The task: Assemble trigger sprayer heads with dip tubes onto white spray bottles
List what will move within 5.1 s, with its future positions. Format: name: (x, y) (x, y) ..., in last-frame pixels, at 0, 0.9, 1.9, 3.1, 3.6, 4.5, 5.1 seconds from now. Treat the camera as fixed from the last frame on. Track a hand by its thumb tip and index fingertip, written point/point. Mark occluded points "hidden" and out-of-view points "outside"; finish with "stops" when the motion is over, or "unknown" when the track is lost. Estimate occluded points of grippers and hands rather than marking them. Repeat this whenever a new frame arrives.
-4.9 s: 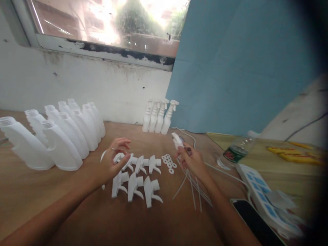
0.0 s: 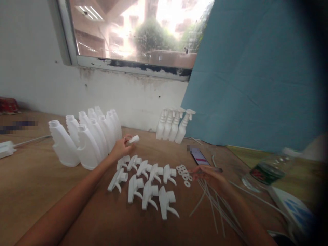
white trigger sprayer head: (133, 141) (130, 147) (132, 149) stops
dark pen-like tool: (213, 169) (203, 176) (218, 170) (214, 169) stops
left hand: (136, 144)/(133, 139) (132, 147)/(131, 148) (131, 147)/(131, 146) (130, 145)/(133, 145) (129, 146)/(130, 144) (130, 151)/(128, 155) (131, 152)/(129, 155)
right hand: (200, 165)/(194, 171) (199, 167)/(200, 177) (204, 163)/(202, 173) (200, 163)/(200, 176) stops

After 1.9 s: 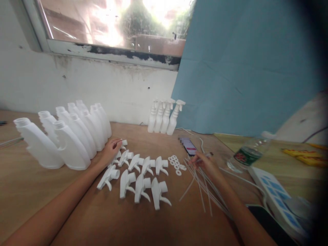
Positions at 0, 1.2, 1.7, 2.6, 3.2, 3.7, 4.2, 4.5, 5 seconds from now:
left hand: (121, 142)/(123, 141) (121, 140)/(124, 139) (119, 141)/(121, 139) (120, 146)/(119, 150) (122, 148)/(120, 150) (122, 148)/(120, 150) (124, 149)/(121, 151) (124, 149)/(123, 152) (126, 150)/(125, 152)

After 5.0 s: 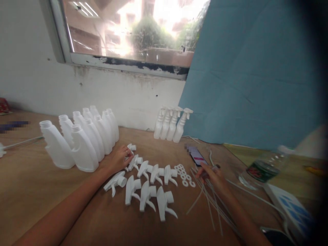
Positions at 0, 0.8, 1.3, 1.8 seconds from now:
dark pen-like tool: (215, 168) (211, 170) (210, 174) (216, 168)
white spray bottle with trigger head: (158, 125) (158, 125) (160, 125) (149, 124)
left hand: (133, 155)/(131, 157) (144, 137)/(144, 135) (166, 124)/(165, 117) (155, 116)/(144, 114)
right hand: (200, 162)/(198, 174) (202, 162)/(196, 161) (202, 167)/(198, 164) (210, 155)/(201, 159)

